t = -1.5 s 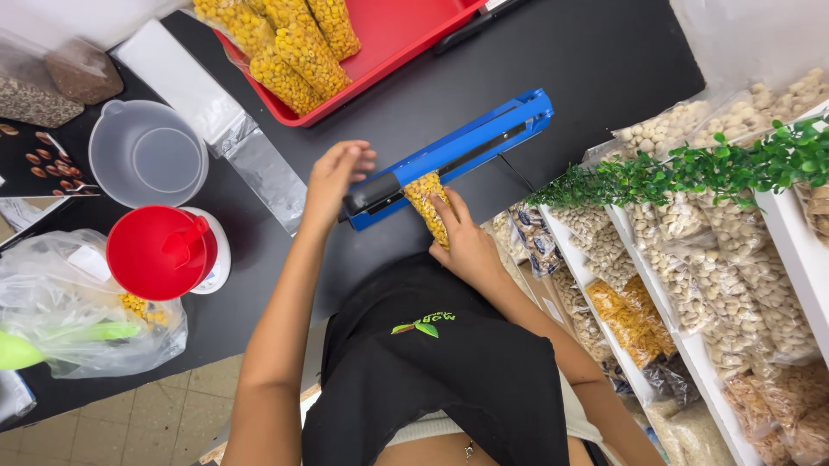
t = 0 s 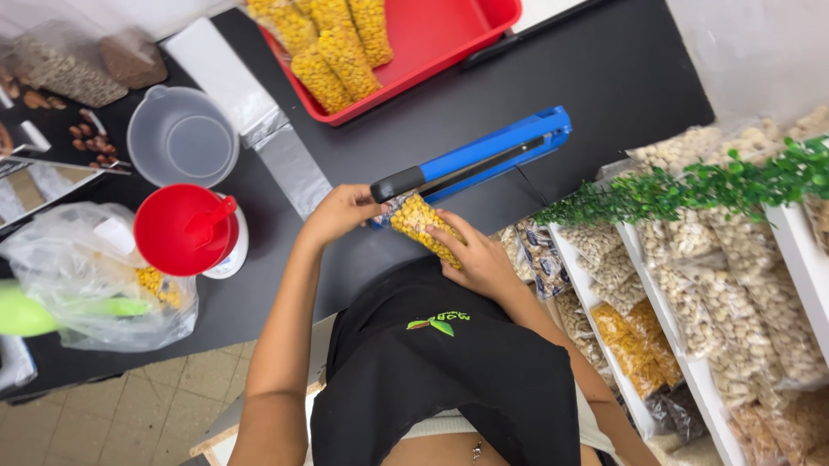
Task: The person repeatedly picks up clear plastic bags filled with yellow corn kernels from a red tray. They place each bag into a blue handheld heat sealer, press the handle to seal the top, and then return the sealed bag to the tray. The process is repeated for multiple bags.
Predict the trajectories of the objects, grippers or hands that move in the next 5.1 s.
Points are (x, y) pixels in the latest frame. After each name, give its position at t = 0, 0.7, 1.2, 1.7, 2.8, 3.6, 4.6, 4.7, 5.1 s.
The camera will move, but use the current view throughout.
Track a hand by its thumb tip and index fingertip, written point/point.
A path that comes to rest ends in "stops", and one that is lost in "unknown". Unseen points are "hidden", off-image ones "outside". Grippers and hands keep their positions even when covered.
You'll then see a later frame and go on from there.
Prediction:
clear bag of yellow corn kernels: (426, 228) (413, 240) (434, 240) (437, 155) outside outside stops
clear bag of yellow corn kernels: hidden hidden hidden hidden hidden hidden (504, 183) (502, 220) (482, 226)
left hand: (389, 212)/(387, 210) (364, 238)/(366, 230) (396, 242)/(403, 229) (425, 112)/(427, 120) outside outside (501, 133)/(489, 156) (513, 192)/(515, 191) (485, 216)/(483, 219)
right hand: (446, 263)/(429, 230) (428, 266)/(425, 247) (437, 261)/(449, 249) (505, 210)/(529, 186) (497, 194)/(493, 196) (498, 191)/(493, 192) (497, 229)/(529, 121) (465, 249)/(493, 169) (458, 241)/(462, 216)

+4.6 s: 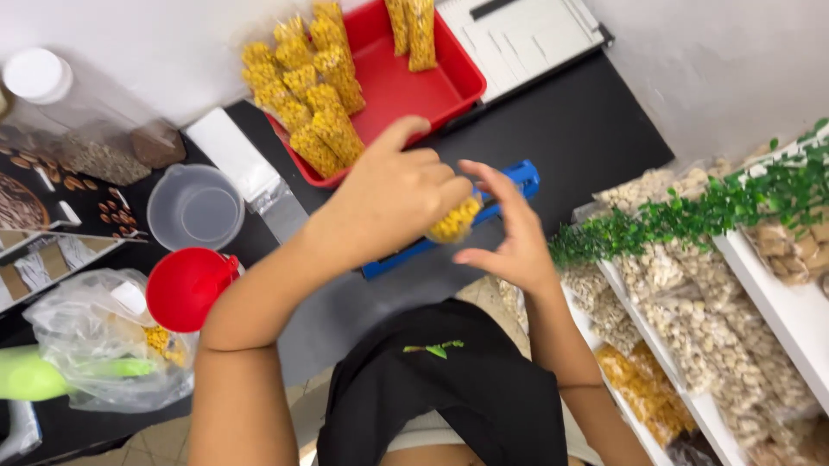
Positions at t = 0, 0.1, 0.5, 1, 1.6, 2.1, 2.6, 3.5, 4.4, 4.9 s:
clear bag of yellow corn kernels: (455, 219) (465, 254) (464, 266) (451, 258) (450, 254) (446, 255) stops
left hand: (449, 178)/(440, 197) (469, 227)/(470, 226) (464, 255)/(462, 258) (440, 272)/(440, 228) (446, 260)/(452, 239) (451, 257)/(452, 245) (448, 258)/(451, 247) (443, 255)/(442, 246) (432, 259)/(428, 240) (450, 256)/(445, 228)
right hand: (454, 259)/(473, 168) (438, 283)/(456, 211) (444, 283)/(448, 259) (440, 273)/(440, 242) (449, 264)/(450, 244) (453, 253)/(450, 247) stops

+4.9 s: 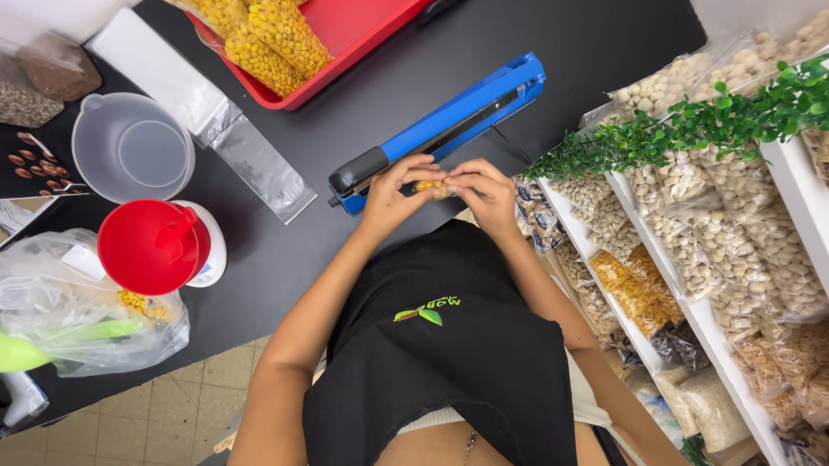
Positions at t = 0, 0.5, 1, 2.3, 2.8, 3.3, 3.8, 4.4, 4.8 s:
left hand: (442, 191)/(435, 158) (437, 181)/(436, 167) (445, 189)/(441, 166) (425, 181)/(423, 176) (428, 183)/(425, 176) (421, 182)/(419, 181) (433, 185)/(434, 178) (426, 182)/(428, 180) (425, 184)/(424, 181)
right hand: (447, 183)/(446, 181) (454, 180)/(454, 176) (445, 190)/(453, 168) (470, 182)/(479, 162) (434, 184)/(440, 161) (436, 185)/(442, 174) (440, 182)/(447, 170) (454, 181)/(463, 172) (455, 179)/(461, 173)

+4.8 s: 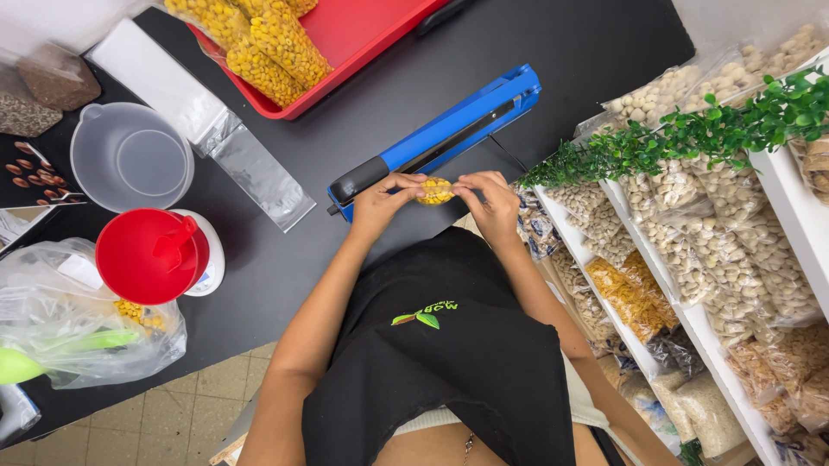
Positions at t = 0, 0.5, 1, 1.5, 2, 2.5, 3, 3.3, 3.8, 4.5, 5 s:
right hand: (453, 185)/(458, 180) (458, 181)/(458, 183) (461, 177)/(459, 179) (460, 179)/(459, 182) (460, 183)/(459, 185) (456, 191)/(459, 184) (436, 194)/(443, 178) (445, 191)/(450, 181) (469, 186)/(473, 177) (442, 194)/(449, 180) (447, 190)/(452, 182)

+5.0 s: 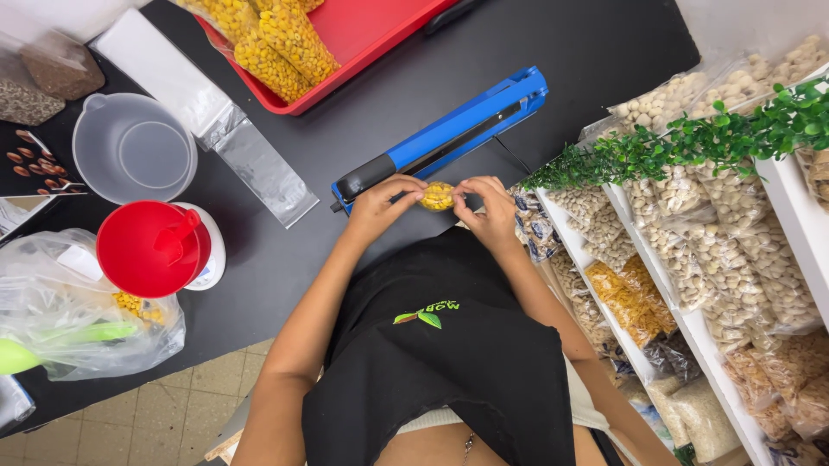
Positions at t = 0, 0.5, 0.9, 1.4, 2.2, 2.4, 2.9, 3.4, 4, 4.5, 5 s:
left hand: (421, 193)/(425, 193) (418, 192)/(419, 194) (418, 191)/(418, 195) (434, 198)/(434, 188) (435, 195)/(438, 193) (432, 193)/(434, 191) (429, 189)/(430, 188) (429, 188)/(427, 188) (421, 187)/(423, 188) (431, 183)/(436, 176) (428, 182)/(431, 184)

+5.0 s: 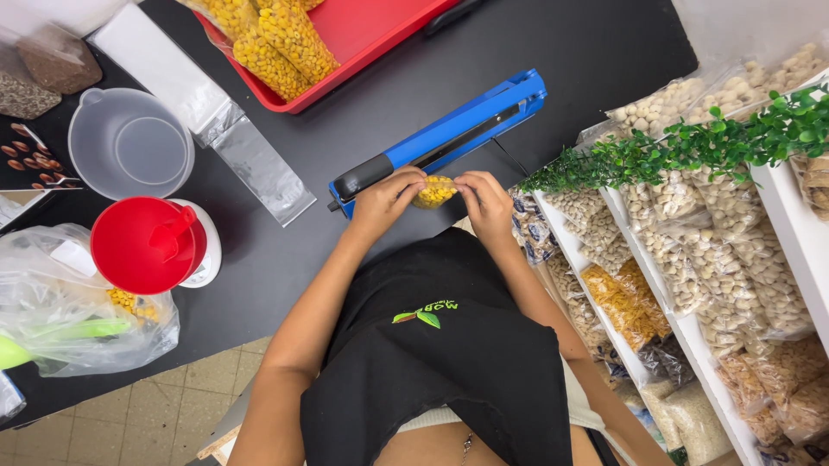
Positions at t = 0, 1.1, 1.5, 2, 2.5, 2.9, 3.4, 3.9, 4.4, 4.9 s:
left hand: (425, 182)/(428, 185) (424, 181)/(424, 184) (412, 170)/(411, 171) (399, 166)/(398, 173) (397, 155)/(394, 158) (393, 155)/(390, 154) (406, 152)/(401, 146) (397, 156)/(398, 151) (391, 157)/(394, 151) (388, 167)/(423, 135)
right hand: (458, 184)/(455, 181) (487, 177)/(487, 167) (419, 216)/(439, 155) (425, 203)/(441, 167) (425, 196)/(427, 161) (424, 192)/(422, 156) (428, 191)/(424, 156) (428, 191)/(433, 153) (430, 192)/(436, 156) (431, 194)/(439, 159)

